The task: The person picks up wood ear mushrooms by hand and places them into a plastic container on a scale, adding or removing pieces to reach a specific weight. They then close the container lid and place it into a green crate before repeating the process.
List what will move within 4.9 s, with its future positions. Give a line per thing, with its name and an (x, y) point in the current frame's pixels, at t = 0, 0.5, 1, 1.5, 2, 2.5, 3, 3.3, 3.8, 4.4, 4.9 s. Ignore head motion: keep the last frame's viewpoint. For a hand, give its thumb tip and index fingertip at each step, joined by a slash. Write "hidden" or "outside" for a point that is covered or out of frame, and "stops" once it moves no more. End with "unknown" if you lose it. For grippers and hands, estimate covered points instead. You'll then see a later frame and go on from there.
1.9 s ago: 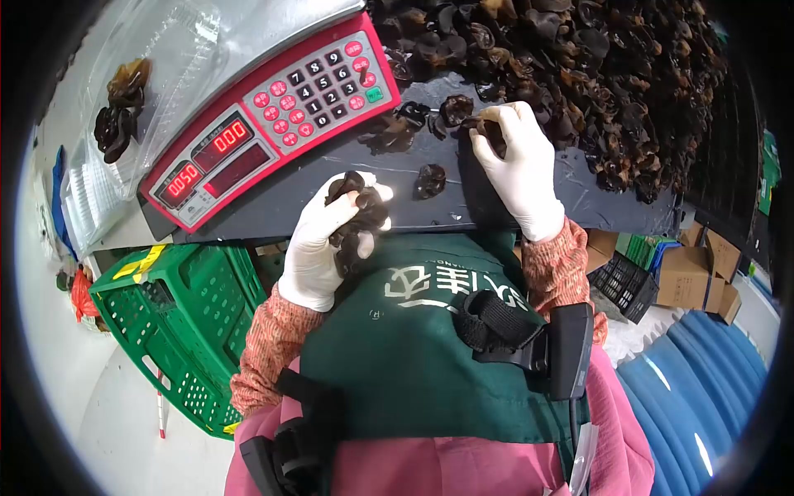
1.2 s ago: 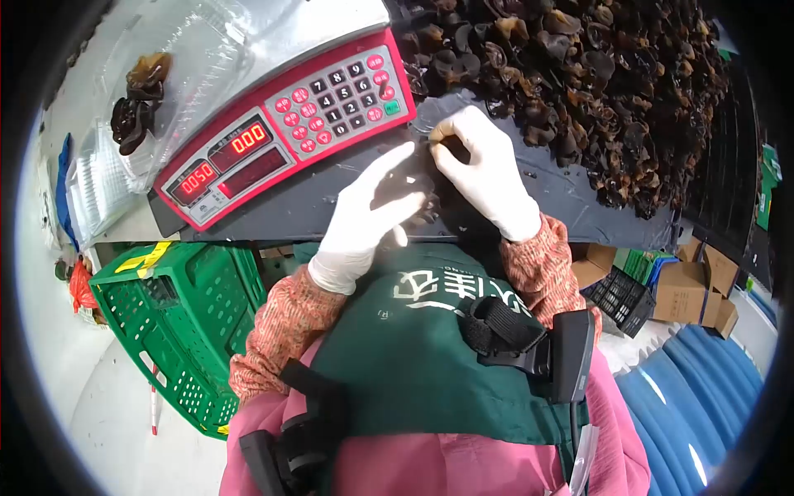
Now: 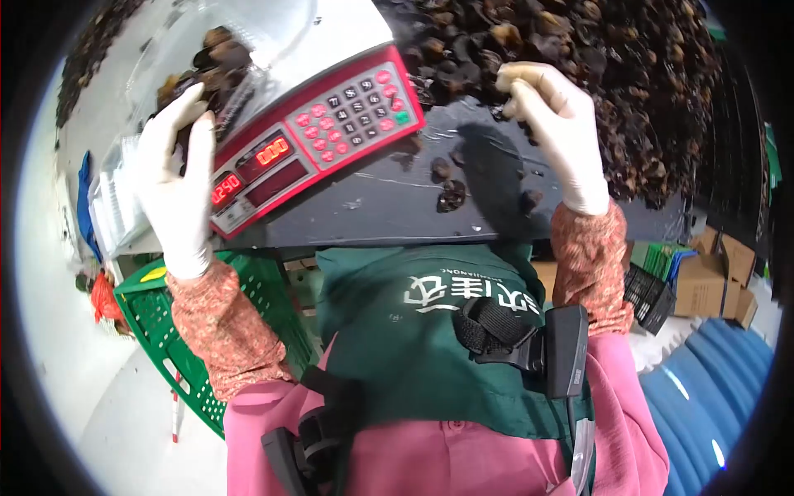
small handful of wood ear mushrooms: hidden (459, 196) (453, 212) (387, 230) (419, 226) (436, 236) (448, 227) (412, 229) (401, 229) (403, 229) (406, 222)
left hand: (205, 120)/(196, 88) (350, 184)/(357, 151) (428, 175)/(459, 176) (388, 197)/(405, 189) (430, 189)/(443, 181) (431, 197)/(461, 210) (432, 187)/(470, 197) (399, 199)/(429, 202) (388, 200)/(417, 200) (391, 200)/(420, 197) (396, 191)/(426, 191)
right hand: (514, 87)/(502, 76) (500, 152)/(504, 144) (473, 230)/(479, 197) (455, 165)/(462, 150) (509, 181)/(504, 153) (541, 224)/(540, 211) (509, 232)/(512, 208) (469, 223)/(472, 186) (475, 170)/(493, 134) (490, 177)/(492, 146) (611, 250)/(624, 236)

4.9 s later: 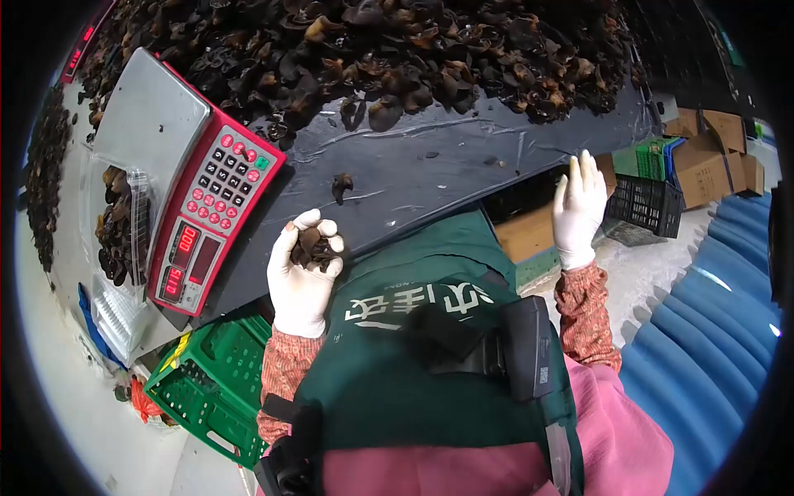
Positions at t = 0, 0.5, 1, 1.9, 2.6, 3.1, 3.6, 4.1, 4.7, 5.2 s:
small handful of wood ear mushrooms: (313, 248) (183, 283) (115, 226) (115, 226) hidden hidden hidden hidden hidden hidden
left hand: (286, 228)/(313, 214) (151, 285)/(161, 245) (95, 224)/(70, 223) (356, 202)/(366, 159) (391, 192)/(326, 131) (387, 186)/(328, 131) (370, 189)/(363, 155) (357, 196)/(363, 159) (264, 248)/(240, 198) (351, 288)/(284, 198)
right hand: (564, 178)/(571, 157) (525, 178)/(543, 146) (354, 216)/(337, 179) (512, 101)/(519, 70) (437, 110)/(427, 77) (420, 115)/(414, 103) (579, 100)/(577, 84) (407, 179)/(405, 133) (506, 131)/(500, 107) (402, 207)/(385, 188)

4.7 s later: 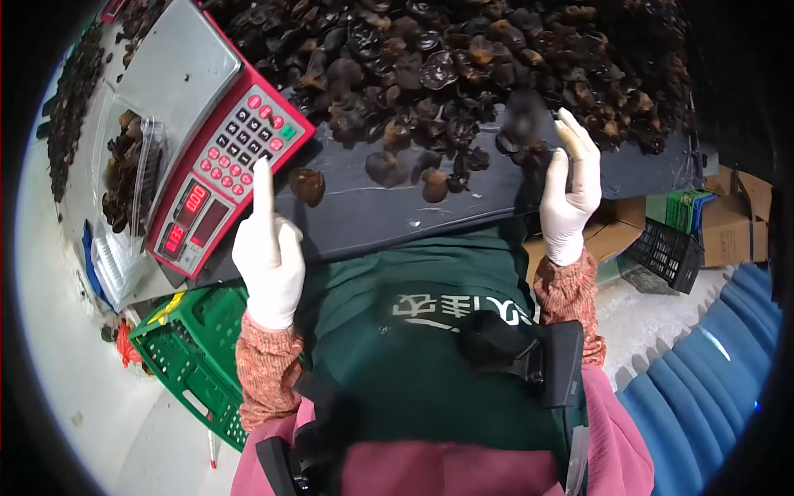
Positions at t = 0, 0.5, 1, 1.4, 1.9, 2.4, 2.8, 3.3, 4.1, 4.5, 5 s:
handful of wood ear mushrooms: (422, 171) (422, 171) (422, 171) (422, 171) (422, 178) (397, 173) (405, 174) (414, 172) (414, 172) (409, 168) (416, 160)
left hand: (273, 224)/(258, 165) (358, 287)/(304, 175) (396, 298)/(401, 182) (306, 218)/(295, 186) (372, 196)/(353, 156) (399, 206)/(349, 125) (396, 212)/(376, 146) (380, 227)/(340, 145) (400, 213)/(364, 128) (397, 215)/(366, 129) (411, 194)/(396, 119)
right hand: (557, 151)/(557, 124) (433, 211)/(418, 186) (418, 259)/(414, 253) (594, 253)/(590, 250) (480, 177)/(499, 136) (436, 178)/(429, 148) (458, 177)/(443, 148) (480, 173)/(486, 143) (489, 140)/(503, 109) (459, 146)/(459, 127) (439, 180)/(426, 126)

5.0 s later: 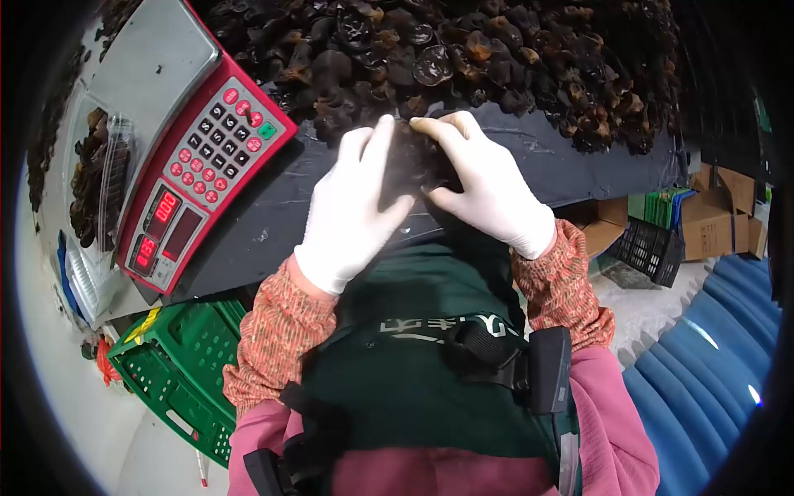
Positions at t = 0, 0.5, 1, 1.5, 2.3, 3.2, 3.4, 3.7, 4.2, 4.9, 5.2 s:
clear plastic clamshell container: (97, 176) (97, 176) (97, 176) (94, 172) (112, 170) (119, 163) (120, 170) (108, 163) (44, 279) (192, 329) (200, 326)
handful of wood ear mushrooms: (412, 161) (339, 153) (60, 201) (62, 207) (83, 192) (97, 182) (94, 193) (91, 185) (43, 311) (189, 335) (185, 350)
left hand: (402, 198)/(388, 116) (349, 181)/(329, 117) (81, 220)/(43, 194) (76, 265)/(48, 248) (61, 251)/(47, 239) (101, 274)/(114, 267) (80, 283)/(114, 269) (95, 272)/(112, 263) (104, 400)/(99, 370) (191, 354)/(207, 345) (167, 368)/(168, 377)
right hand: (432, 183)/(420, 125) (368, 161)/(329, 113) (71, 169)/(48, 158) unknown

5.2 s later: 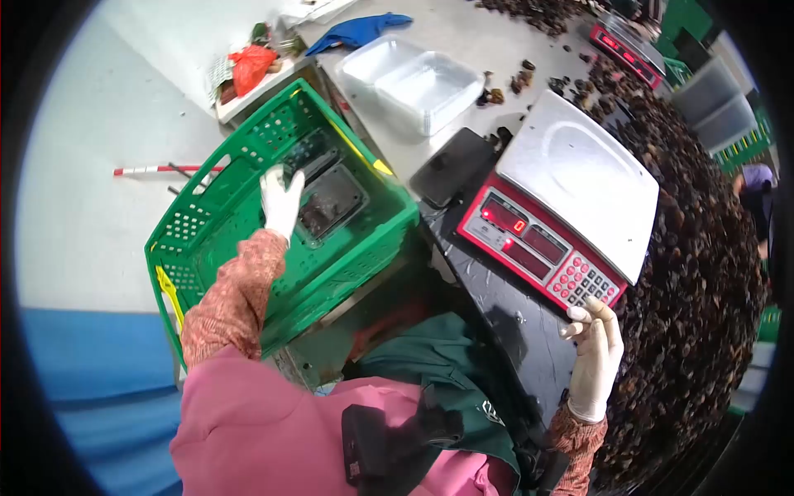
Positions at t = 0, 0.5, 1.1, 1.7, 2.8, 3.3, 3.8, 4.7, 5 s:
clear plastic clamshell container: (409, 82) (419, 82) (555, 117) (582, 186) stops
bunch of wood ear mushrooms: hidden hidden (584, 390) (587, 384) (567, 376) (571, 376) (573, 374) stops
left hand: (305, 175)/(286, 172) (448, 106)/(440, 99) (515, 148)/(518, 145) (547, 390)/(589, 355) (543, 392)/(581, 344) (550, 376)/(568, 366) (557, 368)/(571, 369) (547, 354)/(579, 354) (541, 356)/(577, 332)
right hand: (596, 316)/(588, 299) (609, 391)/(606, 375) (600, 438)/(606, 426) (579, 396)/(593, 390) (570, 386)/(583, 377) (575, 394)/(590, 384) (576, 391)/(592, 382) (578, 405)/(594, 397) (579, 400)/(598, 392)

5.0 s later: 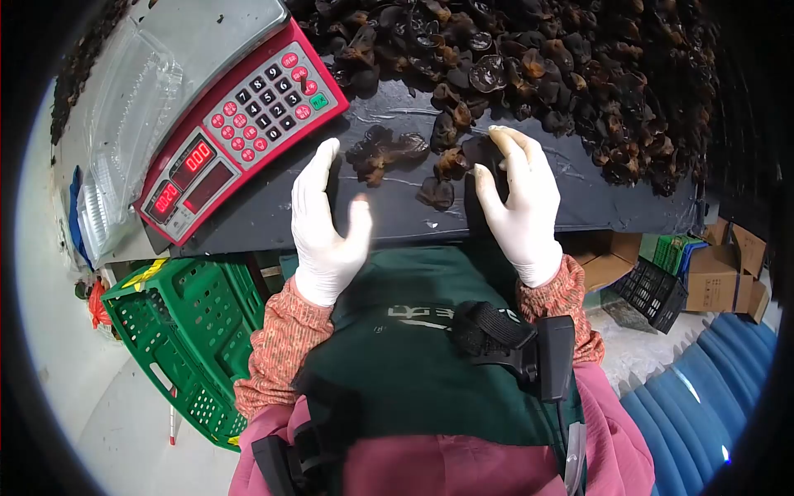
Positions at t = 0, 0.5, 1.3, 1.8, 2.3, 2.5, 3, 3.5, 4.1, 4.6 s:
bunch of wood ear mushrooms: (407, 159) (409, 149) (410, 154) (408, 153) (408, 154) (408, 154) (408, 154) (409, 160) (390, 187) (425, 160)
left hand: (353, 201)/(327, 142) (414, 204)/(358, 127) stops
right hand: (483, 167)/(492, 132) (460, 148)/(463, 111) (484, 116)/(491, 84) (431, 102)/(445, 79) (461, 126)/(465, 98) (443, 80)/(447, 54) (478, 98)/(473, 74) (431, 111)/(422, 87) (391, 167)/(381, 148) (596, 203)/(603, 166)

